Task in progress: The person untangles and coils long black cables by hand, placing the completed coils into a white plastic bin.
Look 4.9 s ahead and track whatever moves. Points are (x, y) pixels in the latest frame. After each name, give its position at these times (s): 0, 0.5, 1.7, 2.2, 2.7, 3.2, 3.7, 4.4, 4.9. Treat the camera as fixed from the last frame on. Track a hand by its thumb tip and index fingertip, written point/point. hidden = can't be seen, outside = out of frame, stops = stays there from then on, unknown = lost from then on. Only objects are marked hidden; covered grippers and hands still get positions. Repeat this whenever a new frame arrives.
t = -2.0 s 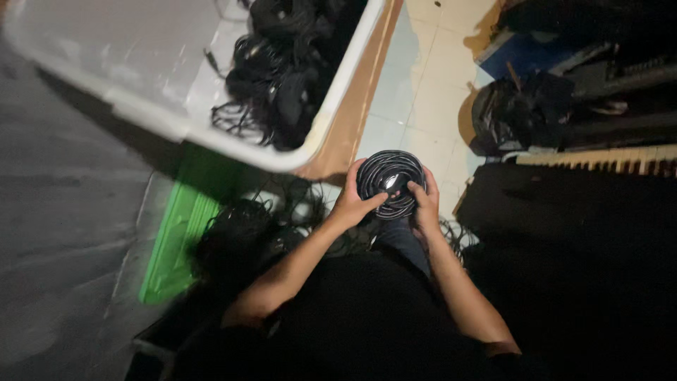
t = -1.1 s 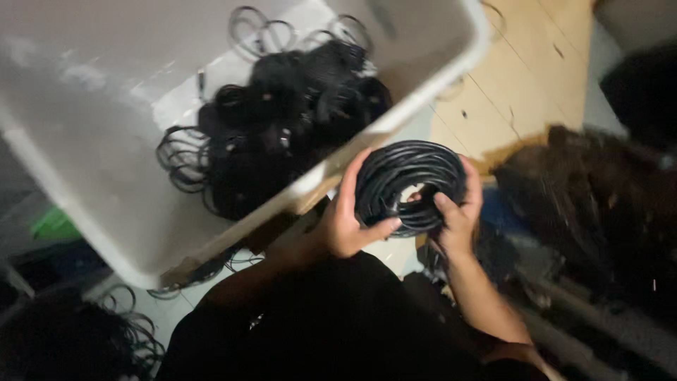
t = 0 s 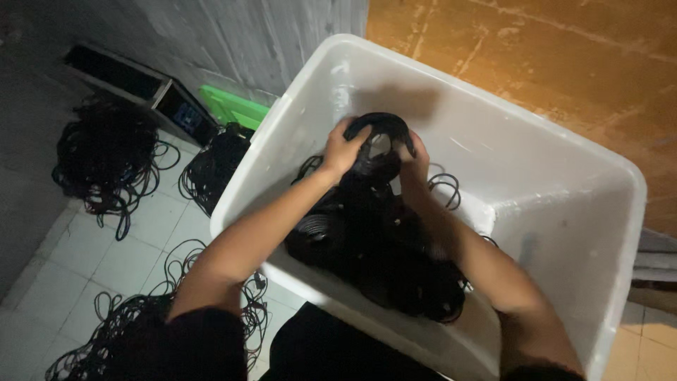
coiled black cable: (379, 143) (354, 153) (346, 159) (346, 159) hidden hidden hidden hidden hidden
left hand: (368, 128)/(364, 121) (347, 132)/(338, 130) (267, 288)/(249, 257) outside outside outside outside outside outside
right hand: (397, 144)/(398, 129) (365, 148)/(372, 150) (269, 231)/(258, 215) (158, 345)/(149, 324) (135, 357)/(124, 341) (28, 269)/(17, 263) outside outside outside

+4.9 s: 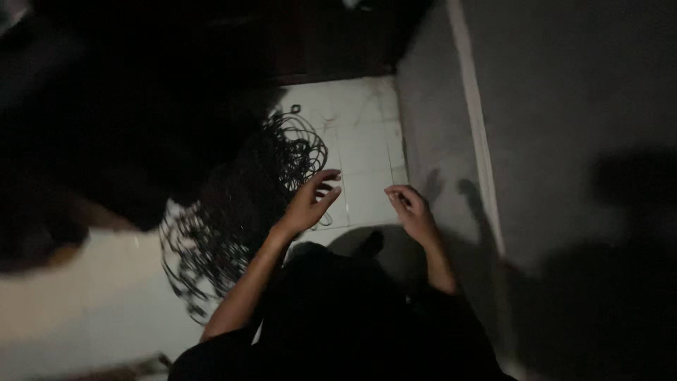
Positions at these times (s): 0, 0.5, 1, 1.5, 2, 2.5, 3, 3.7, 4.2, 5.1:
long black cable: hidden hidden hidden hidden hidden hidden (263, 193) (214, 188) (189, 248) (171, 252)
left hand: (341, 191)/(340, 173) (275, 211)/(259, 194) (171, 253)/(155, 243) (182, 240)/(171, 239) (210, 206)/(207, 210) (242, 213)/(238, 217) (253, 212)/(245, 216) (241, 212)/(250, 216) (198, 252)/(202, 249) (127, 283)/(142, 267)
right hand: (392, 197)/(387, 192) (320, 153)/(315, 154) (217, 175)/(214, 174) (192, 161)/(195, 163) (213, 152)/(219, 154) (250, 190)/(248, 186) (255, 190)/(256, 196) (190, 167)/(200, 167) (178, 241)/(188, 234) (218, 210)/(224, 212)

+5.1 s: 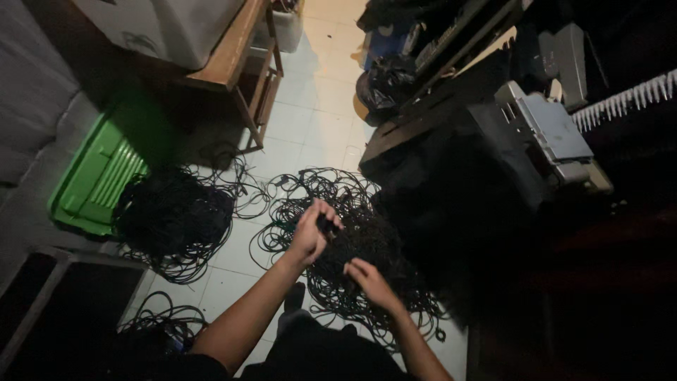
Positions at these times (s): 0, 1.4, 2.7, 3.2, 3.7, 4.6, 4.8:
long black cable: (327, 228) (253, 224) (289, 226) (325, 254) (301, 245) (308, 262) (290, 237)
left hand: (315, 201)/(322, 214) (244, 196)/(251, 209) (272, 192)/(283, 209) (325, 237)/(320, 258) (288, 213)/(293, 240) (310, 251)/(301, 267) (269, 209)/(265, 226)
right hand: (350, 268)/(347, 269) (298, 287)/(302, 273) (312, 270)/(313, 256) (346, 248)/(345, 240) (332, 240)/(329, 239) (336, 234)/(333, 234) (317, 243)/(314, 239)

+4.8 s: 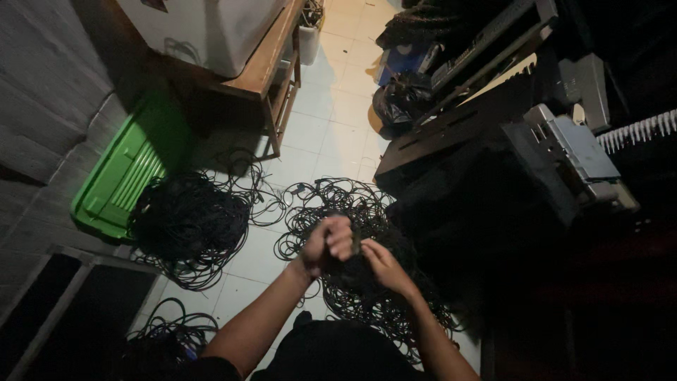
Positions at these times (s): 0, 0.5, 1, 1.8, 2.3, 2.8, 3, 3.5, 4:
long black cable: (345, 243) (302, 206) (334, 257) (381, 264) (376, 257) (339, 206) (383, 251) (343, 226) (351, 222)
left hand: (335, 216)/(330, 232) (318, 205)/(316, 219) (334, 234)/(332, 255) (387, 254)/(378, 265) (375, 234)/(370, 253) (359, 203)/(357, 215) (391, 239)/(385, 259) (334, 197)/(347, 214) (370, 227)/(360, 236)
right hand: (365, 251)/(359, 247) (357, 262)/(353, 258) (360, 246)/(357, 242) (402, 266)/(399, 260) (396, 255)/(389, 256) (398, 275)/(392, 268) (407, 256)/(404, 250) (382, 256)/(378, 252) (405, 257)/(400, 252)

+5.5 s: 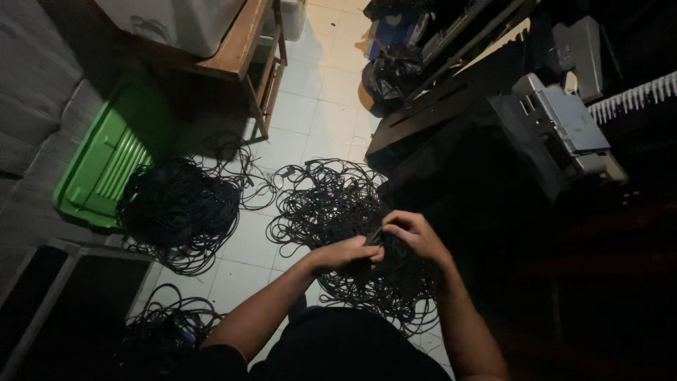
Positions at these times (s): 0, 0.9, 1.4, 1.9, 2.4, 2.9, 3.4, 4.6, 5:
long black cable: (366, 254) (330, 207) (339, 229) (314, 198) (374, 238) (361, 232) (309, 184) (345, 220) (308, 189)
left hand: (372, 239)/(371, 254) (356, 219)/(341, 225) (345, 222)/(346, 232) (314, 184)/(322, 189) (384, 240)/(372, 249) (356, 224)/(358, 228) (338, 188)/(332, 191) (342, 205)/(345, 216) (314, 173)/(319, 176)
right hand: (388, 229)/(384, 227) (370, 250)/(368, 241) (379, 230)/(374, 232) (371, 262)/(369, 264) (410, 247)/(405, 244) (379, 232)/(373, 228) (370, 250)/(367, 245) (361, 219)/(357, 219) (350, 246)/(347, 249)

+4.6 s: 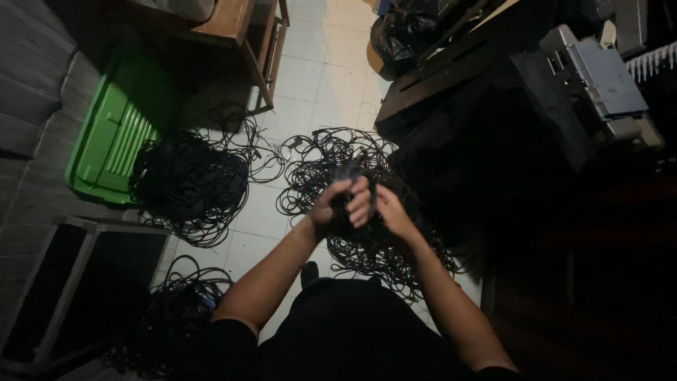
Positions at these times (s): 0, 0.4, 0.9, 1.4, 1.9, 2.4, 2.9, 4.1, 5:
long black cable: (352, 197) (312, 166) (347, 183) (345, 194) (297, 143) (360, 235) (298, 145) (360, 215) (364, 224)
left hand: (348, 183)/(351, 195) (317, 150)/(322, 153) (368, 196)/(350, 202) (333, 191)/(350, 192) (340, 155)/(323, 150) (367, 239)/(370, 243) (310, 150)/(306, 139) (349, 219)/(365, 227) (376, 234)/(374, 231)
right hand: (369, 194)/(364, 195) (358, 223)/(354, 226) (409, 201)/(406, 194) (373, 206)/(367, 209) (384, 246)/(382, 244) (397, 196)/(395, 196) (369, 235)/(368, 236) (363, 226)/(357, 213) (401, 201)/(401, 195)

